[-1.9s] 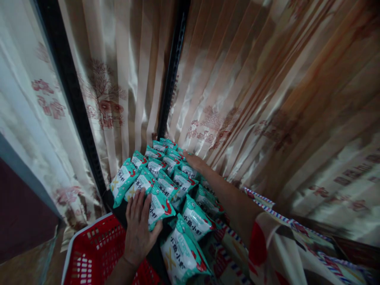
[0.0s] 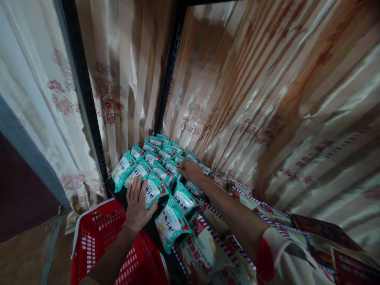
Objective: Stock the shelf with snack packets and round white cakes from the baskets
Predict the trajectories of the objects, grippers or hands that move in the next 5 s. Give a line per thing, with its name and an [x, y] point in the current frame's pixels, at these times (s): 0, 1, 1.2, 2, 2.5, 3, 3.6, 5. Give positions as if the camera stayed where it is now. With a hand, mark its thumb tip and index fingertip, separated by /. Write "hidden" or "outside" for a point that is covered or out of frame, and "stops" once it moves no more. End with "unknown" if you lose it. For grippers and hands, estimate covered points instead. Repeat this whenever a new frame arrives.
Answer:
teal snack packet: [171, 225] [171, 225] [171, 225] [171, 225] [171, 225] [171, 225] [168, 216] [167, 216]
left hand: [155, 198]/[148, 180] [156, 198]/[148, 181] [156, 199]/[148, 181] [156, 199]/[148, 181] [156, 200]/[144, 182] [151, 228]/[147, 209] [161, 238]/[151, 213] [176, 268]/[178, 244]
right hand: [178, 169]/[181, 168] [180, 161]/[179, 162] [199, 160]/[197, 160] [196, 162]/[194, 162] [203, 169]/[197, 167] [165, 284]/[159, 260] [170, 254]/[164, 240] [190, 186]/[190, 185]

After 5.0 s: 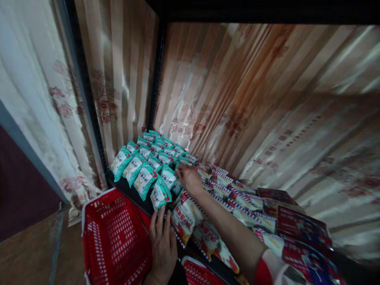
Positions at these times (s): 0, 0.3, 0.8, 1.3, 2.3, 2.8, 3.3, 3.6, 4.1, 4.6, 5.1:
white snack packet with striped edges: [186, 216] [186, 216] [186, 216] [186, 216] [186, 216] [186, 216] [186, 216] [186, 216] [186, 216] [181, 208] [182, 207]
right hand: [178, 170]/[178, 170] [183, 171]/[184, 169] [183, 167]/[182, 167] [183, 165]/[182, 166] [182, 164]/[186, 158] [195, 155]/[194, 157] [192, 154]/[190, 157] [210, 168]/[205, 165] [182, 260]/[181, 241] [177, 240]/[175, 224] [178, 239]/[176, 221]

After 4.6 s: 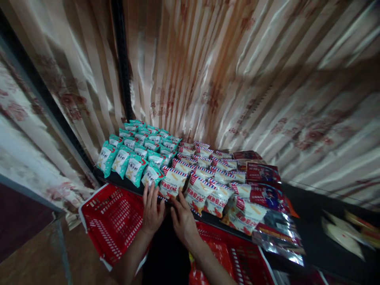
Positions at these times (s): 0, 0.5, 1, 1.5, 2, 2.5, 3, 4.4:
left hand: [163, 200]/[160, 187] [164, 199]/[160, 188] [163, 200]/[163, 190] [167, 201]/[174, 198] [170, 200]/[176, 194] stops
right hand: [174, 208]/[170, 198] [175, 207]/[171, 195] [173, 209]/[170, 195] [178, 202]/[173, 190] [193, 175]/[186, 167] [180, 161]/[177, 162] [181, 156]/[178, 155] [187, 150]/[186, 150]

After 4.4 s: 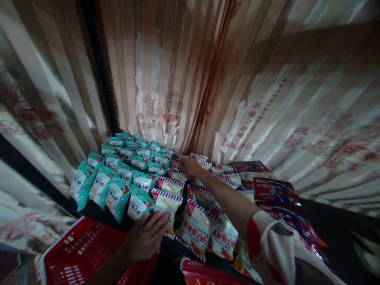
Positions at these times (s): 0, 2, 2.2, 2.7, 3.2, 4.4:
white snack packet with striped edges: [197, 229] [197, 229] [197, 229] [197, 229] [192, 222] [190, 221]
left hand: [162, 236]/[170, 225] [162, 237]/[170, 224] [161, 237]/[169, 224] [159, 238]/[169, 224] [161, 239]/[168, 224] [194, 272]/[202, 258]
right hand: [180, 165]/[179, 165] [179, 161]/[183, 159] [183, 157]/[184, 154] [225, 254]/[216, 243] [191, 264]/[189, 238] [204, 198]/[199, 191]

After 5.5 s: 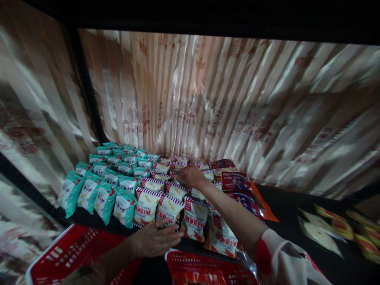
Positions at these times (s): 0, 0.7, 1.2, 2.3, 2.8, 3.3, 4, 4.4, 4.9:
white snack packet with striped edges: [195, 219] [195, 219] [195, 219] [195, 219] [195, 219] [195, 219] [195, 219] [190, 214] [188, 216]
right hand: [180, 175]/[181, 175] [175, 176]/[175, 173] [178, 165]/[178, 163] [177, 158]/[177, 159] [177, 157]/[179, 161] [181, 157]/[181, 158] [194, 253]/[191, 238] [185, 242]/[182, 230] [204, 200]/[199, 193]

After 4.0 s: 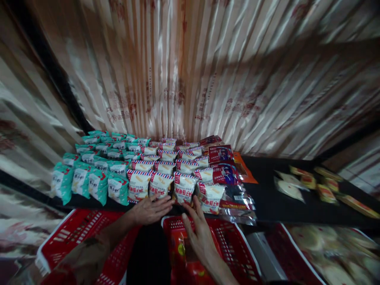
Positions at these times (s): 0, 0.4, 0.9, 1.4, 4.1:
right hand: [183, 215]/[181, 204] [176, 208]/[173, 200] [191, 172]/[186, 167] [180, 163]/[179, 162] [183, 138]/[184, 144]

